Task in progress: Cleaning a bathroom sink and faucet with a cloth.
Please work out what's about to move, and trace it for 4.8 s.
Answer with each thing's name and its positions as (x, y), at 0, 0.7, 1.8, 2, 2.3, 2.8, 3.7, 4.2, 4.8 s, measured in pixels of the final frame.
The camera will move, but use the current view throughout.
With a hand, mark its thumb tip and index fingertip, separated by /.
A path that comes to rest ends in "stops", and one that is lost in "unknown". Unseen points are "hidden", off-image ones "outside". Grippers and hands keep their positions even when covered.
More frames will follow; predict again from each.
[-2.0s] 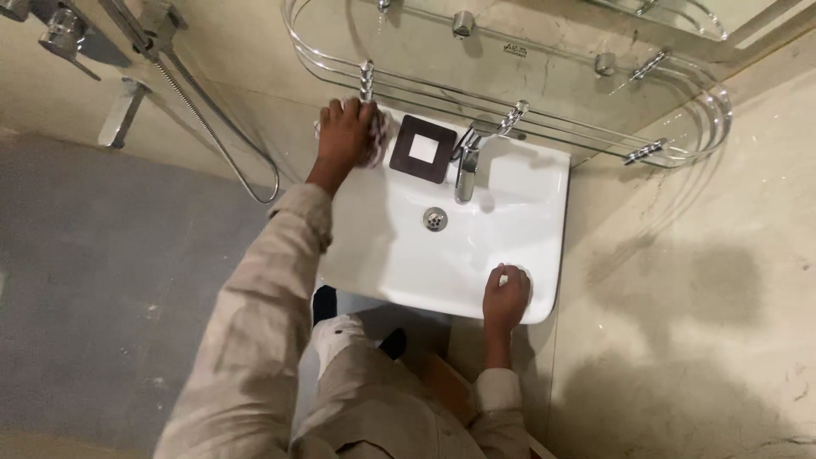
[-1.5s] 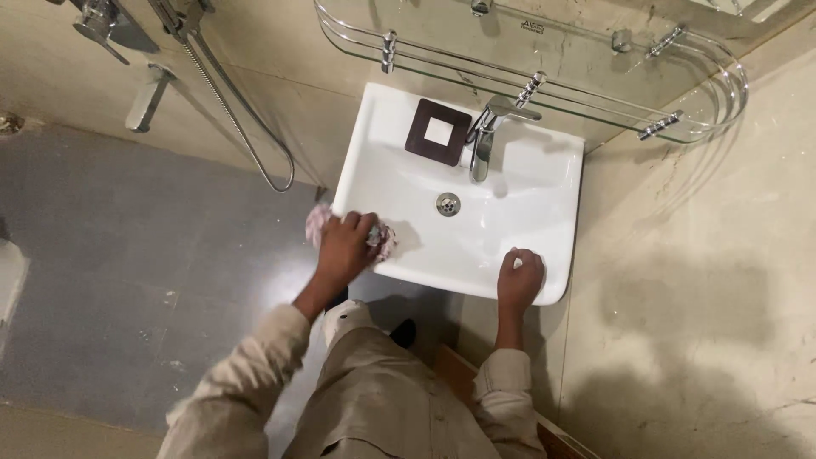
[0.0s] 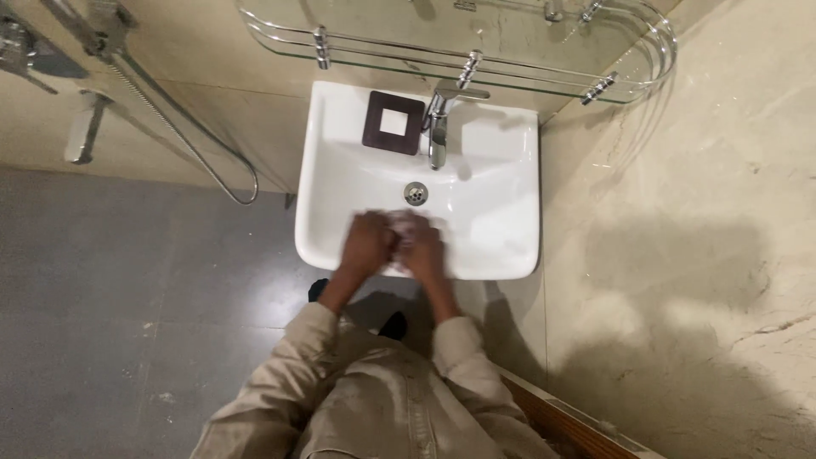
purple and white patterned cloth: (399, 238) (524, 178) (427, 237) (342, 221) (355, 235) (306, 212) (329, 177) (320, 144) (319, 129)
left hand: (393, 243)/(386, 241) (383, 227)/(376, 228) (374, 232)/(368, 217) (353, 252)/(343, 208) (348, 251)/(346, 218) (339, 242)/(347, 224) (337, 171)/(338, 151) (345, 173)/(339, 136) (338, 143)/(332, 109)
right hand: (407, 240)/(408, 213) (526, 174)/(546, 156) (415, 232)/(430, 224) (347, 222)/(352, 218) (378, 233)/(373, 229) (433, 233)/(438, 237) (438, 230)/(441, 233) stops

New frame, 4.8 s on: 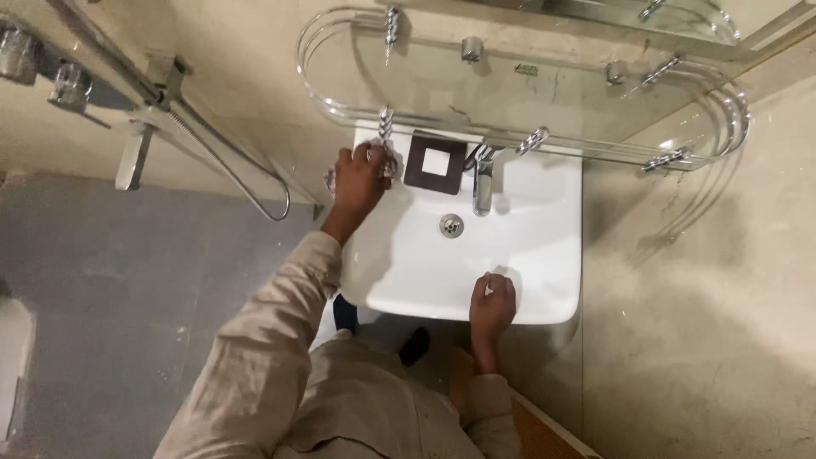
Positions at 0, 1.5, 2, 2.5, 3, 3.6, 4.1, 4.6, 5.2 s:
purple and white patterned cloth: (367, 168) (387, 281) (394, 257) (566, 254) (547, 177) (541, 290) (359, 247) (356, 141) (495, 282)
left hand: (384, 182)/(381, 149) (369, 268)/(374, 255) (386, 268)/(392, 253) (414, 277)/(405, 272) (417, 280)/(405, 280) (414, 276)/(406, 274) (337, 273)/(335, 253) (310, 289)/(308, 272) (416, 267)/(415, 261)
right hand: (487, 275)/(488, 282) (381, 295)/(385, 267) (384, 278)/(398, 253) (538, 266)/(572, 251) (529, 157)/(576, 157) (510, 298)/(548, 286) (352, 261)/(367, 240) (345, 162)/(355, 132) (475, 289)/(509, 268)

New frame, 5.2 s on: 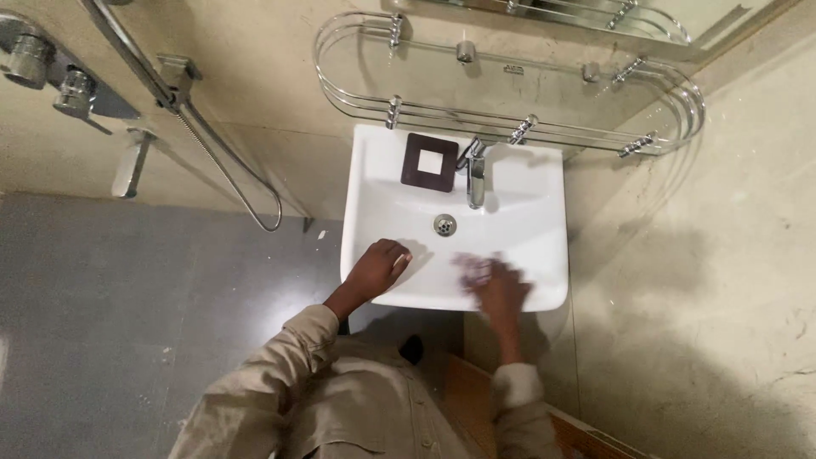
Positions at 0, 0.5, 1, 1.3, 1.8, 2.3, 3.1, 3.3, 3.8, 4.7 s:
purple and white patterned cloth: (482, 273) (393, 266) (538, 214) (544, 165) (555, 250) (429, 284) (353, 148) (350, 218) (525, 285) (545, 190)
left hand: (408, 259)/(407, 255) (394, 253)/(390, 239) (399, 248)/(392, 237) (402, 251)/(393, 239) (408, 253)/(400, 243) (386, 250)/(385, 243) (313, 283)/(318, 271) (291, 259)/(295, 248) (398, 256)/(394, 253) (397, 257)/(390, 258)
right hand: (464, 281)/(495, 259) (386, 275)/(397, 258) (520, 221)/(549, 209) (525, 156)/(566, 156) (530, 263)/(560, 242) (418, 293)/(430, 272) (337, 164)/(349, 133) (355, 234)/(372, 208) (515, 285)/(532, 271) (532, 196)/(552, 171)

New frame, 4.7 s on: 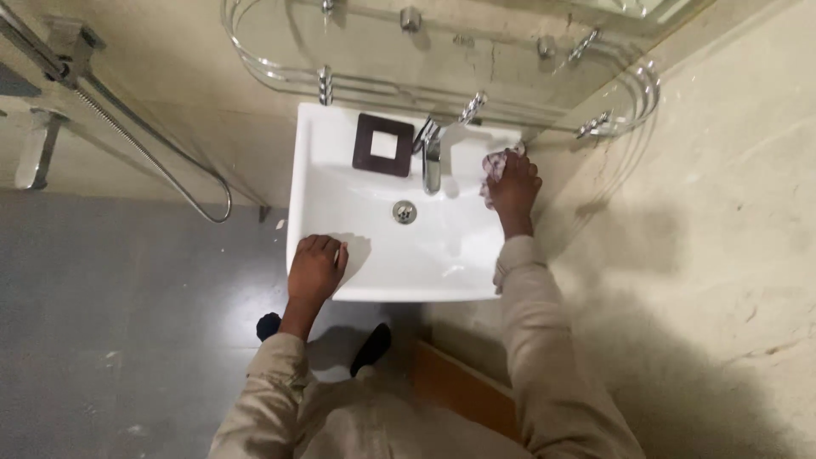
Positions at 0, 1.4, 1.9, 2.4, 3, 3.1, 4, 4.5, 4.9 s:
purple and white patterned cloth: (501, 171) (302, 121) (372, 278) (358, 249) (510, 161) (469, 154) (405, 262) (432, 274) (316, 248)
left hand: (345, 248)/(339, 250) (305, 241)/(281, 214) (333, 246)/(334, 230) (343, 239)/(336, 246) (345, 238)/(335, 249) (345, 241)/(334, 252) (350, 243)/(344, 234) (442, 293)/(432, 253) (328, 267)/(321, 251)
right hand: (488, 177)/(508, 151) (290, 136)/(287, 111) (378, 277)/(381, 252) (365, 261)/(370, 235) (478, 148)/(515, 141) (458, 139)/(491, 132) (389, 258)/(401, 246) (467, 240)/(468, 240) (479, 243)/(479, 245)

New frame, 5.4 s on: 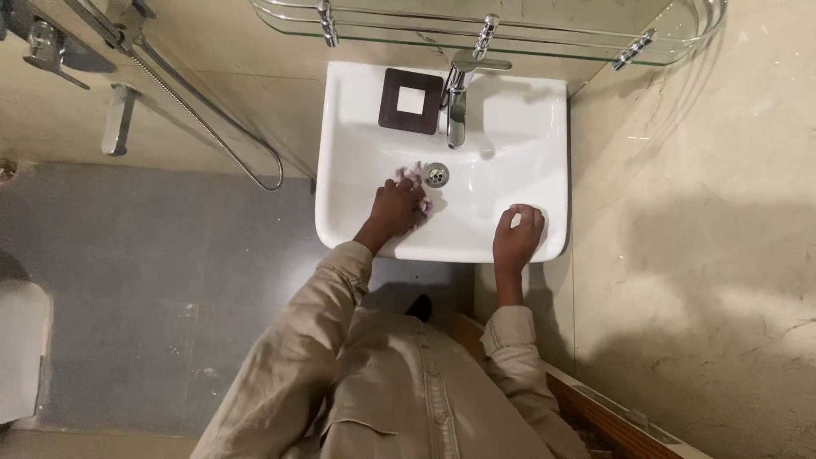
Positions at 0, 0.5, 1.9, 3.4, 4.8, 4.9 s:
purple and white patterned cloth: (412, 189) (327, 182) (377, 163) (330, 85) (492, 207) (466, 202)
left hand: (417, 211)/(418, 193) (333, 204)/(332, 180) (384, 180)/(382, 162) (352, 91)/(349, 72) (403, 223)/(394, 216) (404, 223)/(393, 216)
right hand: (514, 207)/(515, 208) (513, 206)/(511, 206) (513, 205)/(513, 208) (512, 206)/(512, 209) (481, 218)/(501, 192) (450, 214)/(467, 186)

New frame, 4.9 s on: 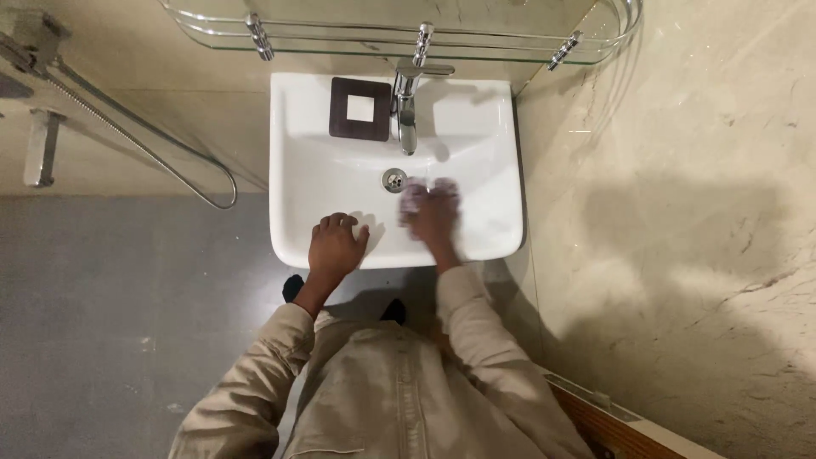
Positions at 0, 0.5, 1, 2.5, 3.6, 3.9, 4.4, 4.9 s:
purple and white patterned cloth: (426, 203) (482, 207) (498, 110) (361, 237) (306, 265) (441, 221) (468, 168) (482, 143)
left hand: (364, 230)/(353, 224) (360, 225)/(354, 228) (362, 228)/(354, 232) (314, 228)/(314, 217) (260, 203)/(269, 197) (329, 226)/(329, 223) (333, 231)/(328, 233) (335, 233)/(327, 236)
right hand: (411, 216)/(425, 187) (471, 214)/(498, 188) (490, 97)/(518, 93) (358, 239)/(370, 220) (298, 276)/(308, 245) (450, 226)/(472, 214) (471, 163)/(484, 134) (476, 136)/(492, 119)

